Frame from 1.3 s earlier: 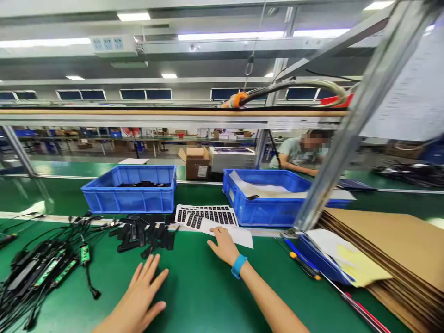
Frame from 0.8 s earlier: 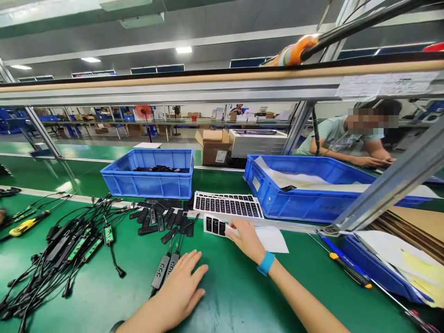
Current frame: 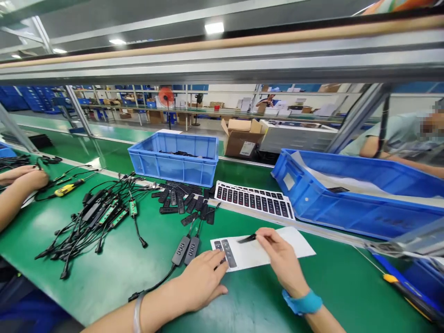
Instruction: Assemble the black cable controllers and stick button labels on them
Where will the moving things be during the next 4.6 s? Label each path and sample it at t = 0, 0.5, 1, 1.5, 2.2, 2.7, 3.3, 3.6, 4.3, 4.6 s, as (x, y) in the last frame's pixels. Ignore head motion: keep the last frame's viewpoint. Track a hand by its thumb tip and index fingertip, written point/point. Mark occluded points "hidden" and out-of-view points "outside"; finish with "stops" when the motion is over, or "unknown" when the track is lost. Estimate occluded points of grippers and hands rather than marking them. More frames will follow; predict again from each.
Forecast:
black cable controller: (192, 249) (205, 241) (215, 246) (219, 249) (219, 250) (219, 251) (220, 252) (220, 250) (218, 255) (231, 251)
black button label: (247, 239) (237, 239) (227, 249) (221, 252) (220, 253) (220, 253) (221, 253) (220, 252) (218, 256) (232, 252)
left hand: (226, 293)/(230, 264) (202, 248)/(204, 230) (226, 260)/(223, 249) (229, 264)/(228, 250) (230, 263)/(228, 251) (229, 260)/(228, 251) (232, 264)/(228, 250) (231, 264)/(229, 253) (225, 252)/(226, 271) (227, 262)/(230, 266)
right hand: (256, 235)/(255, 237) (249, 227)/(246, 231) (227, 234)/(230, 235) (221, 238)/(222, 240) (220, 239)/(222, 240) (220, 240)/(222, 240) (218, 242)/(222, 241) (216, 249)/(222, 231) (216, 250)/(213, 236) (232, 233)/(228, 226)

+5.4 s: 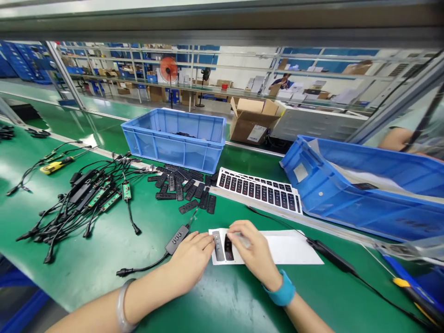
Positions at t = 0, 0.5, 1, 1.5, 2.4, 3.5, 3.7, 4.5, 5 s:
white label backing sheet: (267, 247) (264, 241) (264, 241) (264, 241) (264, 241) (264, 241) (264, 241) (268, 248) (277, 265)
black cable controller: (178, 240) (192, 228) (219, 247) (220, 249) (220, 249) (220, 254) (218, 252) (305, 236) (305, 236)
black button label: (228, 247) (228, 235) (223, 248) (222, 250) (221, 249) (221, 253) (220, 249) hidden hidden
black button label: (219, 246) (219, 246) (219, 246) (219, 246) (219, 246) (219, 246) (219, 246) (221, 252) (233, 228)
left hand: (208, 255)/(221, 247) (194, 233)/(190, 227) (231, 273)/(222, 245) (232, 270)/(221, 246) (232, 267)/(223, 248) (232, 260)/(231, 266) (229, 252)/(227, 268) (207, 250)/(214, 235) (206, 243)/(214, 243)
right hand: (231, 232)/(230, 236) (238, 226)/(235, 227) (224, 236)/(225, 233) (221, 239)/(222, 234) (221, 239)/(221, 235) (227, 234)/(215, 232) (218, 246)/(214, 225) (218, 246)/(215, 239) (244, 222)/(241, 224)

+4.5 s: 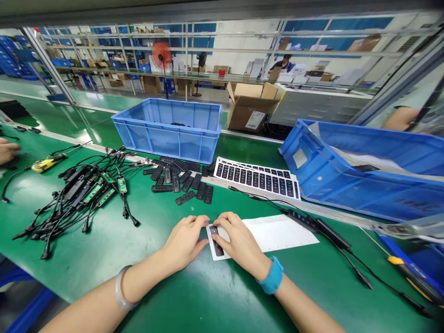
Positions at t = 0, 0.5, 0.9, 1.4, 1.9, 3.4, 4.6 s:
white label backing sheet: (264, 234) (273, 250) stops
black button label: (216, 240) (226, 218) (220, 215) hidden hidden (212, 193) (213, 228)
black cable controller: hidden hidden hidden hidden (145, 178) (207, 236) (211, 234)
black controller cover: hidden (207, 196) (207, 196) (207, 196) (210, 195) (209, 233) (212, 233)
left hand: (204, 240)/(211, 225) (202, 233)/(210, 232) (114, 179)/(95, 172) (116, 180)/(101, 170) (156, 185)/(154, 177) (216, 247)/(218, 245) (221, 253)/(219, 229)
right hand: (214, 235)/(211, 229) (239, 211)/(236, 212) (239, 213)/(235, 212) (222, 219)/(229, 196) (204, 201)/(207, 175) (217, 219)/(221, 200) (214, 220)/(218, 222)

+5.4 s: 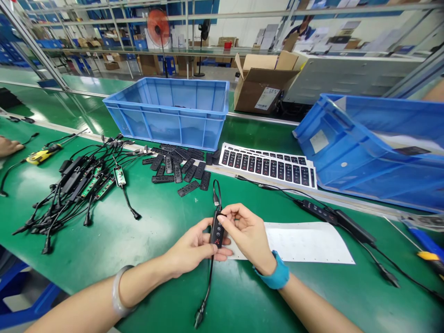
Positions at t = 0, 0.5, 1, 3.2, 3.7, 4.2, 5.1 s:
black cable controller: (119, 176) (119, 176) (119, 176) (119, 176) (119, 176) (116, 177) (156, 290)
black controller cover: hidden hidden hidden hidden (198, 171) (165, 177) (161, 284)
left hand: (226, 247)/(225, 223) (228, 247)/(225, 224) (232, 250)/(231, 247) unknown
right hand: (218, 215)/(222, 216) (220, 215)/(223, 208) (215, 217)/(213, 217) (254, 168)/(252, 147) (196, 177)/(196, 165) (168, 166)/(169, 165) (154, 288)/(171, 246)

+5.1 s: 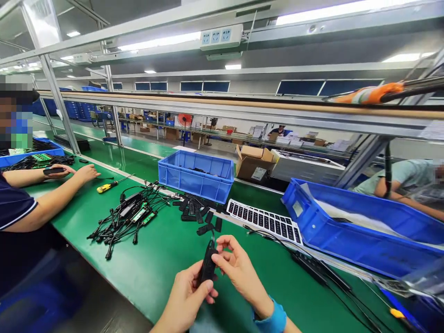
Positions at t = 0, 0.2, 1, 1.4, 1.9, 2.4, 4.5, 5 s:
black cable controller: (207, 265) (210, 286) (218, 280) (221, 268) (225, 251) (229, 231) stops
black controller cover: (210, 264) (212, 289) (219, 280) (221, 267) (225, 250) (229, 230) stops
black cable controller: hidden hidden hidden hidden hidden (198, 211) (121, 183) (114, 190)
black controller cover: hidden hidden hidden (219, 225) (229, 224) (228, 216) hidden hidden
left hand: (218, 281)/(219, 265) (214, 297)/(220, 280) (210, 289)/(214, 277) (150, 222)/(151, 217) (148, 212)/(143, 211) (204, 219)/(198, 216) (131, 183)/(126, 183) (151, 192)/(143, 187)
right hand: (214, 252)/(214, 245) (218, 266)/(209, 265) (272, 243)/(273, 242) (218, 218)/(220, 221) (234, 227)/(229, 228) (222, 210)/(217, 214) unknown

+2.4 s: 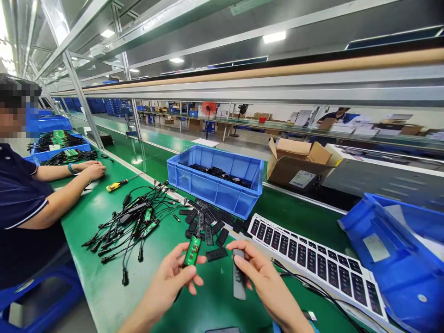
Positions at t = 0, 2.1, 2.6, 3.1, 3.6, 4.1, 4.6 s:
black cable controller: (192, 252) (117, 188) (105, 198) (105, 198) hidden hidden hidden
black cable controller: hidden hidden (136, 196) (178, 228) (221, 271) (226, 282) (219, 321)
black controller cover: (239, 274) hidden hidden hidden (227, 278) (228, 280) (219, 319)
left hand: (200, 265)/(198, 247) (130, 187)/(126, 187) (142, 206)/(137, 197) (181, 242)/(179, 228) (238, 313)/(237, 276) (226, 296)/(230, 299) outside/(218, 319)

